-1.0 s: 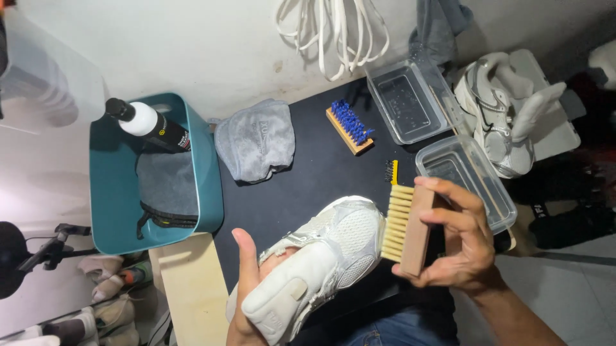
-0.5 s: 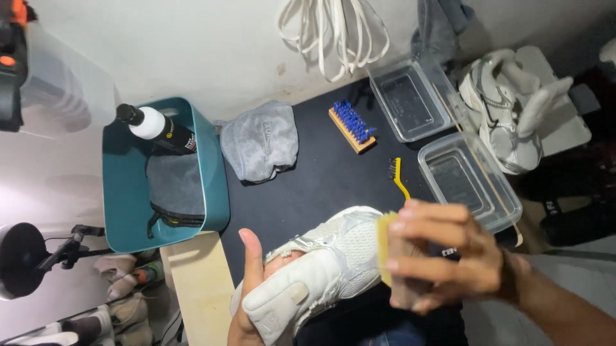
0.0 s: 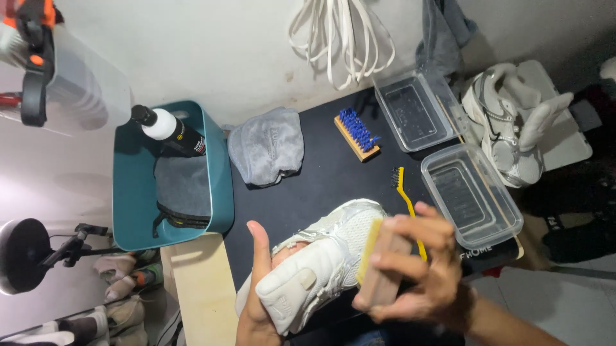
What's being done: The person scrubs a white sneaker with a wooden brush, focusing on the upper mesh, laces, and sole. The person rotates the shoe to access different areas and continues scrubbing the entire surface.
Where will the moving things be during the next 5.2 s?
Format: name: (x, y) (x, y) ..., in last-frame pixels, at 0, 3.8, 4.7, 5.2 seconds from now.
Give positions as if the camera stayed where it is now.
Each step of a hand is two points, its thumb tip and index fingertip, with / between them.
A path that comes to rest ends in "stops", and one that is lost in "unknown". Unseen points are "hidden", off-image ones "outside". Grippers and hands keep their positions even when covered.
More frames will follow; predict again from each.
white and silver sneaker: (318, 261) (333, 287) (331, 278) (328, 272)
wooden brush with yellow bristles: (380, 261) (408, 265) (359, 317) (388, 211)
left hand: (251, 221)/(338, 237) (287, 342)/(273, 324) (298, 272)/(358, 259) (346, 299)/(332, 266)
right hand: (358, 305)/(379, 257) (387, 311)/(418, 263) outside/(362, 305) (366, 262)/(383, 216)

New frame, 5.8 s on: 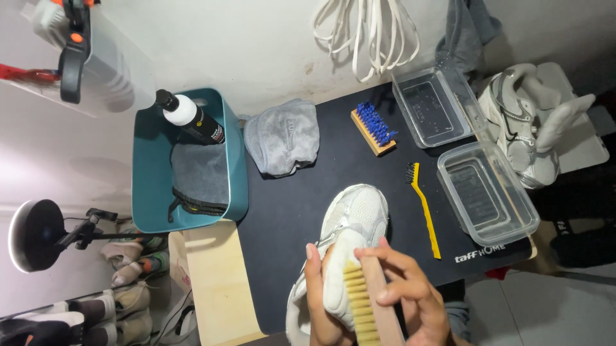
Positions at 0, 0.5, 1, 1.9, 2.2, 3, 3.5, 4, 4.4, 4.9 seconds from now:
white and silver sneaker: (342, 252) (325, 242) (331, 231) (348, 224) (352, 219) (351, 220) (336, 234) (333, 231) (331, 230) (335, 222)
wooden brush with yellow bristles: (373, 302) (387, 276) (392, 242) (483, 198) (509, 189) (492, 194) (457, 216) (391, 240) (385, 287) (385, 216)
left hand: (314, 245)/(361, 245) (339, 271)/(371, 231) (353, 238)/(383, 215) (296, 200)/(367, 214) (311, 188)/(374, 201) (314, 189)/(380, 200) (335, 251)/(364, 231) (319, 255)/(370, 222) (333, 256)/(386, 241) (278, 241)/(352, 207)
right hand: (388, 345)/(382, 291) (385, 292)/(388, 263) (386, 288)/(398, 244) (470, 234)/(488, 192) (504, 231)/(498, 168) (492, 232)/(482, 185) (454, 263)/(474, 197) (379, 285)/(402, 230) (375, 322)/(389, 261) (360, 259)/(394, 221)

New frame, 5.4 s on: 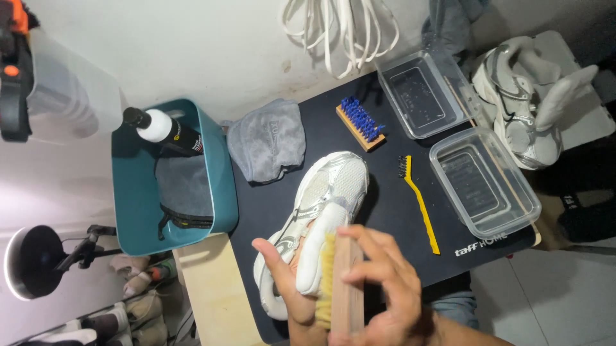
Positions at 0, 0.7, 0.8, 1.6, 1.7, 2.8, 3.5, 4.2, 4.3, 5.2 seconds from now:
white and silver sneaker: (316, 226) (310, 227) (314, 225) (331, 229) (334, 234) (335, 218) (334, 224) (335, 235) (336, 241) (334, 259)
wooden brush with yellow bristles: (341, 284) (333, 287) (339, 268) (453, 189) (494, 182) (521, 175) (511, 176) (525, 176) (510, 181) (402, 268)
left hand: (259, 241)/(335, 204) (267, 237)/(344, 205) (269, 238)/(344, 214) (258, 222)/(341, 212) (260, 212)/(339, 217) (280, 184)/(346, 191) (283, 195)/(351, 194) (298, 224)/(355, 207) (321, 230)/(356, 215) (362, 273)/(351, 237)
right hand: (342, 320)/(350, 261) (323, 320)/(344, 255) (328, 315)/(349, 254) (450, 224)/(469, 177) (483, 223)/(503, 163) (506, 225)/(534, 164) (496, 225)/(539, 161) (507, 221)/(560, 165) (508, 228)/(556, 165) (400, 307)/(373, 247)

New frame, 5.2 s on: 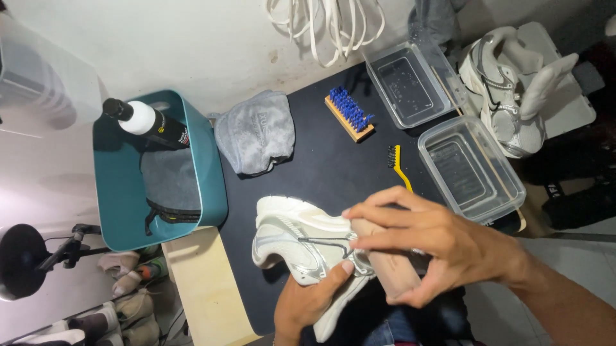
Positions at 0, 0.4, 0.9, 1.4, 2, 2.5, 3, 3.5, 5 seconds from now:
white and silver sneaker: (322, 252) (324, 261) (309, 266) (321, 279) (329, 274) (325, 236) (318, 221) (312, 211) (307, 207)
wooden brush with yellow bristles: (387, 258) (392, 207) (336, 304) (310, 208) (321, 285) (409, 185) (349, 224) (340, 256) (332, 252)
left hand: (350, 264)/(339, 230) (332, 274)/(329, 241) (297, 248)/(304, 265) (300, 244)/(315, 296) (289, 247)/(311, 257) (294, 243)/(314, 249) (307, 225)/(323, 211) (297, 235)/(320, 209) (292, 228)/(318, 203)
right hand: (386, 295)/(358, 238) (407, 245)/(390, 182) outside/(321, 279) (312, 272)/(299, 216) (324, 327)/(304, 273) (413, 222)/(418, 169) (331, 267)/(361, 219) (325, 281)/(351, 232) (321, 276)/(348, 229)

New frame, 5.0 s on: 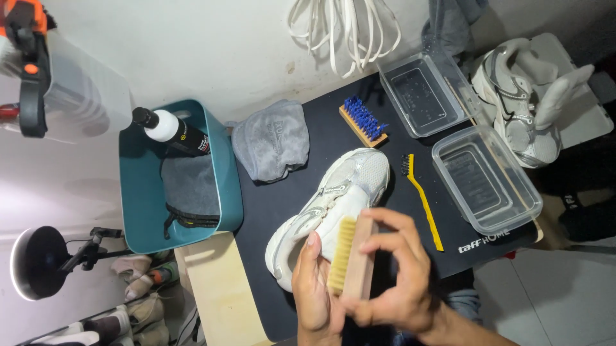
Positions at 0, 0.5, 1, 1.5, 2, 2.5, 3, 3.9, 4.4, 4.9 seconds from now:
white and silver sneaker: (327, 213) (329, 209) (334, 213) (326, 213) (332, 231) (316, 219) (326, 213) (328, 214) (329, 212) (331, 209)
wooden brush with yellow bristles: (353, 259) (370, 209) (342, 282) (341, 241) (371, 177) (371, 250) (397, 172) (377, 212) (392, 167) (362, 244)
left hand: (313, 233)/(337, 210) (321, 228)/(338, 202) (319, 214)/(347, 208) (292, 213)/(344, 195) (374, 269)/(359, 228) (355, 223)/(343, 190) (349, 230)/(359, 189) (354, 215)/(356, 187) (347, 219)/(353, 189) (351, 218)/(350, 186)
right hand: (342, 281)/(370, 236) (353, 260)/(372, 212) (346, 317)/(333, 269) (330, 283)/(333, 234) (373, 214)/(376, 163) (369, 295)/(373, 237) (377, 217)/(394, 168) (363, 254)/(379, 202) (386, 198)/(405, 156) (353, 279)/(382, 223)

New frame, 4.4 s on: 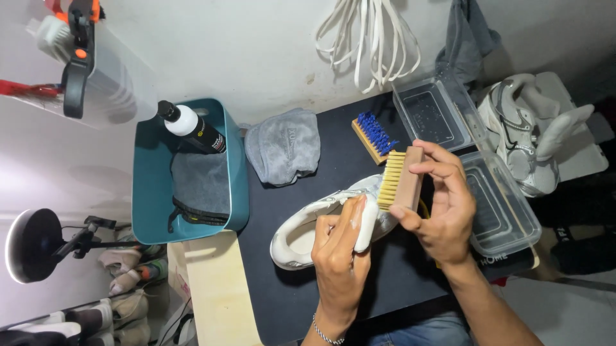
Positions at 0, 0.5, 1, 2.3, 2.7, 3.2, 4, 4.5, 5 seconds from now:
white and silver sneaker: (337, 219) (340, 217) (341, 222) (341, 219) (338, 223) (339, 221) (349, 219) (349, 218) (347, 215)
wooden brush with yellow bristles: (400, 181) (366, 253) (407, 188) (358, 235) (373, 192) (370, 192) (372, 258) (385, 232) (385, 217)
left hand: (353, 228)/(362, 199) (358, 226)/(359, 195) (345, 236)/(363, 198) (353, 229)/(336, 188) (336, 217)/(342, 188) (337, 216)/(341, 189) (346, 216)/(335, 217) (356, 220)/(337, 223) (357, 221)/(335, 224)
right hand: (393, 210)/(413, 172) (355, 287)/(388, 234) (385, 218)/(410, 179) (353, 271)/(369, 219) (349, 239)/(364, 193) (355, 227)/(368, 186) (360, 284)/(390, 246) (366, 259)/(398, 228) (367, 248)/(398, 218)

